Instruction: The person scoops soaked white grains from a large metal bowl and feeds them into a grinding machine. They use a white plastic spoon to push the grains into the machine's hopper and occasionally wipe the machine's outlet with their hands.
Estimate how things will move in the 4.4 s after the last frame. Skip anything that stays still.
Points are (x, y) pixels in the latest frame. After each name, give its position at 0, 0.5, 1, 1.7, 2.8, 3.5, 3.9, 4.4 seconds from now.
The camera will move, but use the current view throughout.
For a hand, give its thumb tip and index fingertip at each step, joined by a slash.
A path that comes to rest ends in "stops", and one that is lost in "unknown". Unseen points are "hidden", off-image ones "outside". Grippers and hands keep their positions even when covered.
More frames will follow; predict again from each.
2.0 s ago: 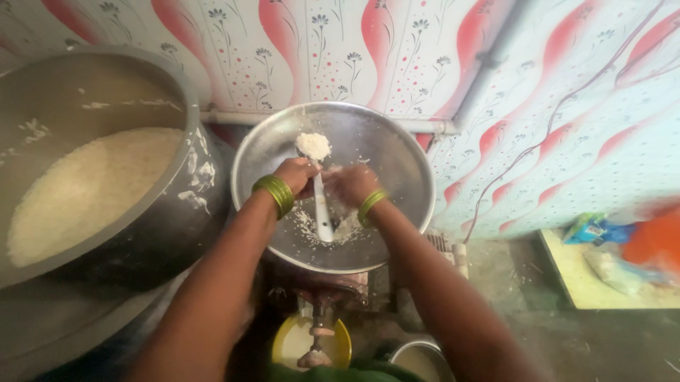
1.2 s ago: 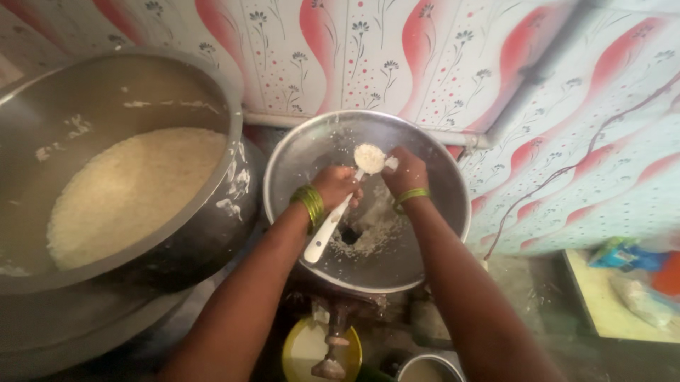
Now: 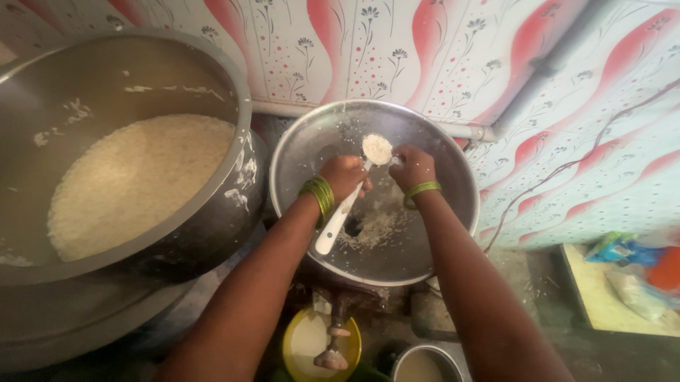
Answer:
long-handled serving spoon: (353, 195) (354, 196) (351, 197) (348, 198) (407, 199) (219, 64) (154, 197) (140, 155)
left hand: (365, 171)/(368, 180) (366, 172)/(369, 181) (367, 183)/(369, 187) (364, 179)/(366, 177) (311, 198)/(317, 190) (311, 178)/(318, 169) (318, 177)/(318, 161) (323, 186)/(319, 146)
right hand: (394, 166)/(395, 154) (396, 156)/(397, 150) (377, 160)/(375, 168) (390, 170)/(387, 161) (403, 198)/(400, 197) (227, 72)/(243, 77) (168, 208)/(184, 201) (174, 147)/(164, 159)

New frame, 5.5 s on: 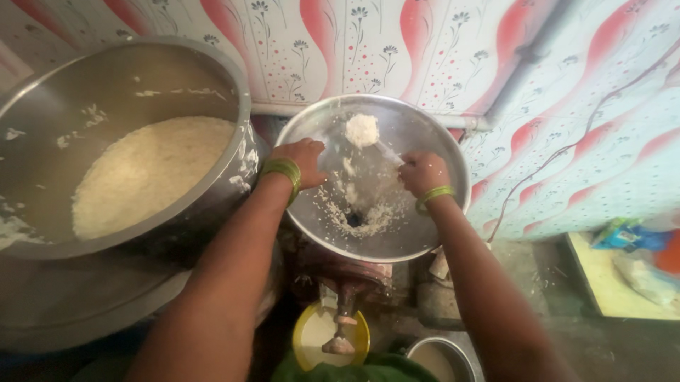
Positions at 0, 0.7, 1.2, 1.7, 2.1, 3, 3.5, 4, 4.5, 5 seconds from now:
long-handled serving spoon: (395, 159) (409, 147) (410, 151) (409, 149) (409, 151) (409, 157) (409, 154) (412, 152) (411, 156) (420, 150)
left hand: (322, 176)/(320, 146) (336, 156)/(329, 138) (342, 159)/(331, 141) (339, 159)/(328, 143) (339, 154)/(332, 137) (341, 157)/(335, 140) (343, 158)/(337, 140) (341, 159)/(335, 141) (341, 160)/(335, 141) (336, 152)/(327, 136)
right hand: (403, 166)/(400, 164) (410, 155)/(413, 151) (411, 155)/(413, 151) (413, 156)/(414, 149) (415, 156)/(416, 158) (412, 163)/(412, 160) (412, 159)/(415, 157) (411, 157)/(415, 159) (411, 162)/(414, 161) (420, 160)/(422, 153)

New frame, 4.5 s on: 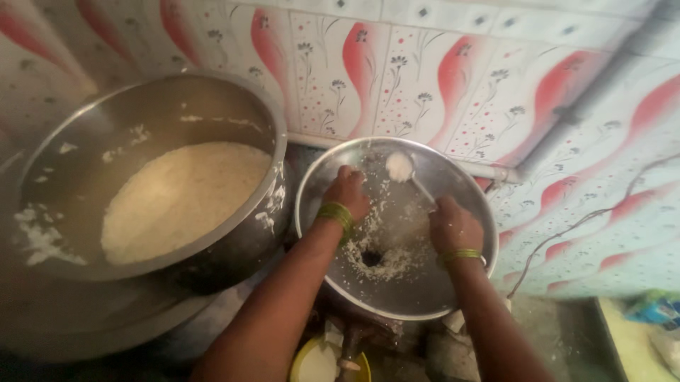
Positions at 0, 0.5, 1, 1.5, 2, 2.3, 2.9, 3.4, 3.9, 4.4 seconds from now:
long-handled serving spoon: (432, 203) (442, 199) (430, 196) (428, 191) (429, 208) (455, 209) (492, 197) (252, 131) (197, 211) (173, 178)
left hand: (362, 197)/(358, 178) (358, 189)/(350, 172) (361, 200)/(360, 189) (358, 202)/(359, 179) (357, 198)/(359, 186) (356, 198)/(357, 189) (348, 237)/(355, 224) (360, 221)/(364, 212) (361, 221)/(364, 213) (355, 223)/(362, 212)
right hand: (432, 209)/(436, 208) (441, 208)/(444, 202) (435, 208)/(432, 199) (432, 208)/(433, 201) (433, 211)/(425, 203) (455, 216)/(449, 210) (481, 206)/(479, 201) (253, 130)/(260, 134) (187, 220)/(192, 216) (188, 170)/(190, 175)

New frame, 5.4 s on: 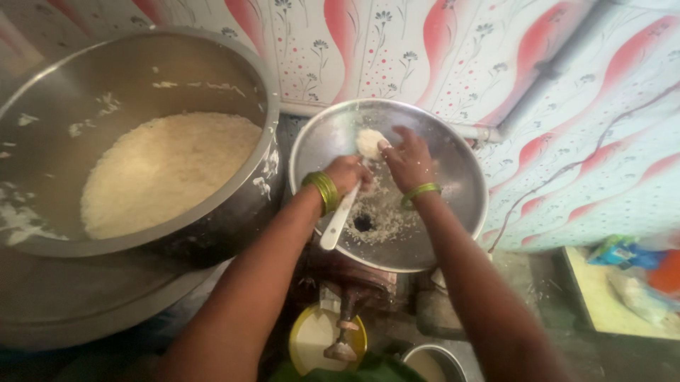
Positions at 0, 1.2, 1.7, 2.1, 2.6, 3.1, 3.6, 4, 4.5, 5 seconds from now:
long-handled serving spoon: (350, 194) (359, 184) (361, 191) (357, 200) (357, 194) (356, 192) (359, 199) (358, 200) (357, 199) (364, 182)
left hand: (368, 173)/(372, 174) (376, 162)/(376, 154) (379, 169)/(381, 168) (376, 180)/(379, 182) (373, 172)/(373, 178) (372, 169)/(372, 176) (378, 179)/(377, 186) (381, 184)/(377, 189) (379, 179)/(374, 187) (368, 156)/(366, 157)
right hand: (383, 151)/(392, 141) (413, 158)/(416, 152) (394, 153)/(392, 140) (381, 164)/(379, 160) (405, 167)/(402, 152) (400, 164)/(405, 151) (389, 167)/(388, 156) (389, 171)/(391, 168) (400, 167)/(394, 164) (376, 182)/(374, 186)

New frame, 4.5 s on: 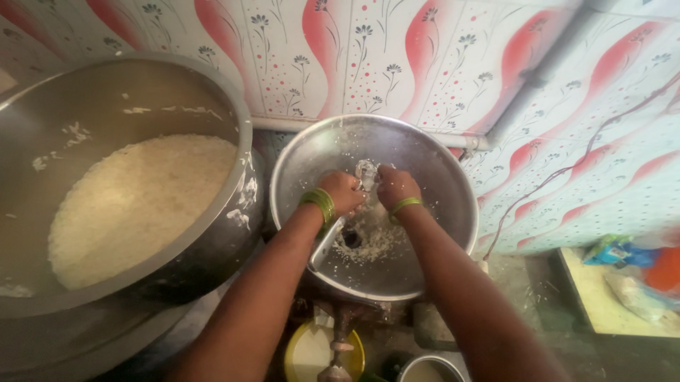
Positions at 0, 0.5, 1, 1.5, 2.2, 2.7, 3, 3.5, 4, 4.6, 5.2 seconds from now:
long-handled serving spoon: (342, 216) (349, 197) (405, 224) (412, 140) (181, 182) (146, 207) (213, 124) (369, 194) (347, 228) (354, 203) (355, 208)
left hand: (363, 195)/(358, 203) (352, 171)/(350, 172) (326, 207)/(322, 195) (342, 195)/(334, 190) (362, 191)/(362, 177) (347, 206)/(346, 203) (350, 192)/(353, 175) (361, 171)/(366, 180) (371, 200)/(371, 209) (373, 180)/(374, 189) (373, 182)/(372, 193)
right hand: (385, 180)/(379, 177) (362, 197)/(360, 200) (398, 220)/(406, 224) (401, 145)/(401, 143) (160, 223)/(179, 207) (149, 205)/(166, 212) (226, 114)/(224, 124) (370, 194)/(367, 201) (374, 174)/(372, 157) (397, 162)/(398, 154) (394, 161)/(399, 151)

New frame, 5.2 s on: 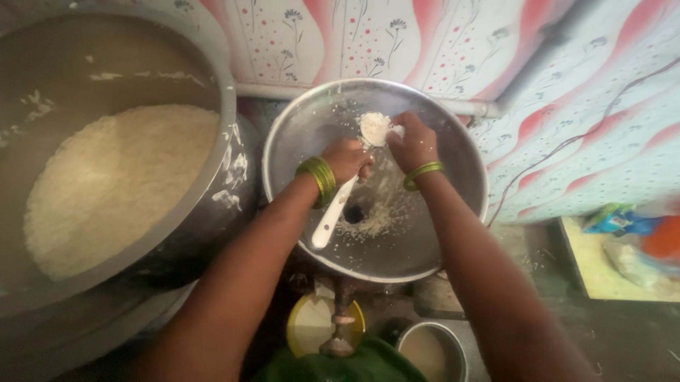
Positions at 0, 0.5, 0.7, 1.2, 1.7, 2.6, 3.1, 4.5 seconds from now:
left hand: (370, 155)/(368, 167) (369, 154)/(369, 165) (369, 155)/(368, 169) (370, 164)/(365, 176) (369, 164)/(362, 175) (368, 162)/(361, 173) (368, 162)/(361, 174) (348, 143)/(354, 148)
right hand: (392, 132)/(398, 122) (391, 132)/(397, 127) (390, 135)/(396, 133) (382, 139)/(381, 124) (375, 151)/(371, 151) (385, 152)/(392, 139) (388, 150)/(391, 143) (374, 167)/(374, 162)

